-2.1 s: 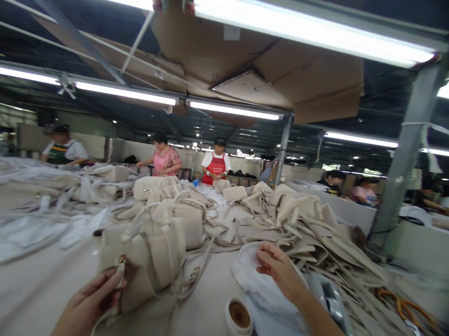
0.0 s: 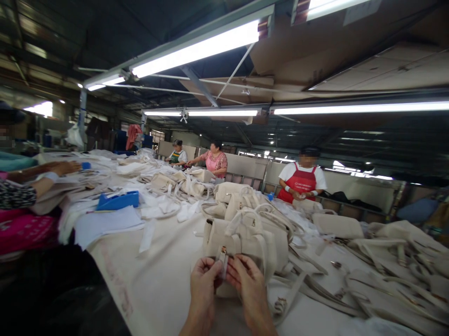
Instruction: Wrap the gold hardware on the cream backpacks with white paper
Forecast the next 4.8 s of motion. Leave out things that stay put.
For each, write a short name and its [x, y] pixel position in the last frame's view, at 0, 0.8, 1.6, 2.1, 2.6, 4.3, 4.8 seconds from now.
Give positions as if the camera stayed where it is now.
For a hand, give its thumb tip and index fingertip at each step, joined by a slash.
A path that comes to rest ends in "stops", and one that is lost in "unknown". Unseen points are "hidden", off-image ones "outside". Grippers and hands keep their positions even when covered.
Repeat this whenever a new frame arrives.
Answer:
small piece of white paper: [224, 268] [220, 259] [218, 257] [219, 256] [220, 256] hidden hidden
left hand: [223, 260]/[214, 270] [224, 258]/[223, 267] [222, 257]/[221, 270] [220, 257]/[222, 264] [220, 267]/[227, 259] unknown
right hand: [233, 256]/[232, 258] [222, 255]/[220, 258] [222, 254]/[222, 256] [222, 253]/[222, 256] [224, 251]/[224, 256] unknown

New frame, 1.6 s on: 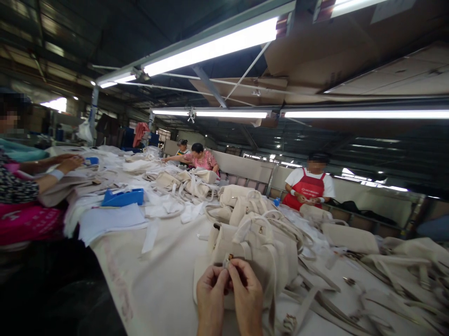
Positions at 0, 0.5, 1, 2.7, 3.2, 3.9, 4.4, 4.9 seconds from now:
left hand: [231, 268]/[229, 281] [229, 267]/[230, 274] [228, 277]/[235, 269] unknown

